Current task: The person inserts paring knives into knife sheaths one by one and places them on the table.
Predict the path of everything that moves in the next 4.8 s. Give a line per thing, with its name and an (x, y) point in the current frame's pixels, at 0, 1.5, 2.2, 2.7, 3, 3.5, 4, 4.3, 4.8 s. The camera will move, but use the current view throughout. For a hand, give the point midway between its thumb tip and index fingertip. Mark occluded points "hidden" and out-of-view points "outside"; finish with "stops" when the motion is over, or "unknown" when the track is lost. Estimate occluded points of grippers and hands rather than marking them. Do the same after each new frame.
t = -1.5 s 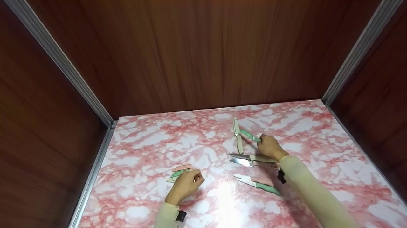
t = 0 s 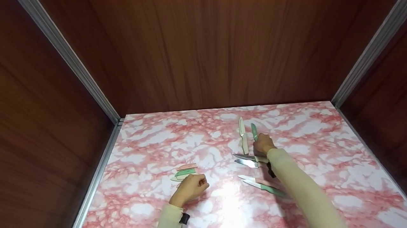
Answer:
pink slotted knife sheath: hidden (194, 186) (194, 187) (194, 189) (193, 188) (195, 179) (198, 177) (200, 176) (210, 172)
left hand: (210, 183) (195, 182) (195, 185) (195, 187) (197, 187) (198, 178) (199, 176) (202, 176) (212, 172)
right hand: (260, 142) (271, 150) (270, 164) (270, 165) (269, 166) (268, 166) (268, 169) (266, 164) (259, 166)

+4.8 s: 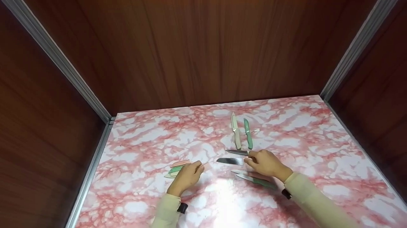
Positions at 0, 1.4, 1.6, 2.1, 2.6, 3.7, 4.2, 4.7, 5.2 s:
pink-handled wide-blade knife: (244, 162) (241, 164) (241, 165) (241, 166) (240, 168) (237, 170) (234, 171) stops
pink slotted knife sheath: (203, 167) (205, 168) (206, 168) (206, 169) (208, 171) (211, 172) (213, 173) stops
left hand: (205, 168) (207, 168) (207, 167) (209, 168) (209, 170) (213, 171) (216, 172) stops
right hand: (250, 159) (249, 162) (250, 162) (249, 164) (248, 166) (245, 168) (242, 169) stops

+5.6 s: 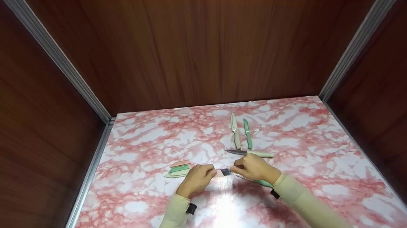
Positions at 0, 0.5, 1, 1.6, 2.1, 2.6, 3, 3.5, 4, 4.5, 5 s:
pink-handled wide-blade knife: (231, 171) (231, 171) (230, 170) (229, 170) (227, 170) (227, 170) (226, 170) (226, 170) (228, 168) (235, 164) (243, 152)
pink slotted knife sheath: (216, 174) (216, 173) (218, 173) (219, 172) (220, 172) (220, 172) (220, 172) (220, 172) (218, 169) (220, 165) (228, 152)
left hand: (217, 172) (218, 172) (219, 171) (220, 171) (221, 170) (221, 170) (221, 170) (221, 170) (218, 169) (209, 167) (192, 165)
right hand: (239, 169) (238, 169) (237, 169) (236, 168) (235, 168) (233, 168) (231, 168) (232, 168) (235, 166) (240, 161) (249, 152)

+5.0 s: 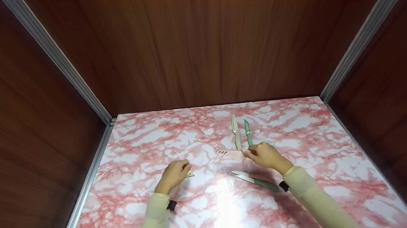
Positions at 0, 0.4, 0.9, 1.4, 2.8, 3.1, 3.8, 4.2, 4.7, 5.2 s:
pink-handled wide-blade knife: (244, 153) (253, 147) (264, 139) (269, 135) (258, 133) stops
pink slotted knife sheath: (229, 153) (238, 146) (254, 134) (261, 127) (255, 123) stops
left hand: (192, 166) (190, 168) (188, 171) (189, 172) (190, 172) (190, 172) (189, 175) (189, 176) (188, 178) (193, 168)
right hand: (250, 153) (258, 147) (272, 141) (276, 134) (264, 136) (266, 134) (265, 136) (261, 145) (258, 151) (257, 153)

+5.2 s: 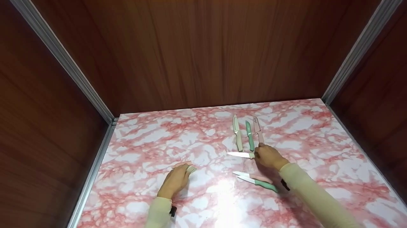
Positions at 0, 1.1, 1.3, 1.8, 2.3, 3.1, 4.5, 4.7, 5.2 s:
cream-handled pointed knife: (251, 155) (249, 154) (247, 155) (242, 157) (240, 158) (241, 165) (238, 170) stops
cream knife sheath: (190, 170) (198, 165) (200, 163) (203, 162) (204, 162) (206, 170) (211, 174) stops
left hand: (194, 168) (202, 166) (204, 164) (207, 164) (207, 165) (211, 170) (215, 174) stops
right hand: (259, 154) (255, 155) (252, 155) (244, 155) (245, 158) (246, 163) (245, 167) stops

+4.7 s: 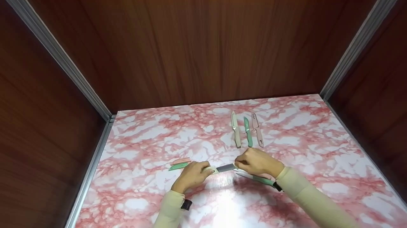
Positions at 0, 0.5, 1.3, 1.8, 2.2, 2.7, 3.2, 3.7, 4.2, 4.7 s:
cream-handled pointed knife: (237, 166) (235, 166) (233, 166) (233, 166) (232, 166) (232, 166) (231, 166) stops
cream knife sheath: (210, 170) (212, 170) (213, 169) (213, 169) (213, 169) (215, 169) stops
right hand: (243, 163) (242, 164) (239, 164) (239, 164) (237, 164) stops

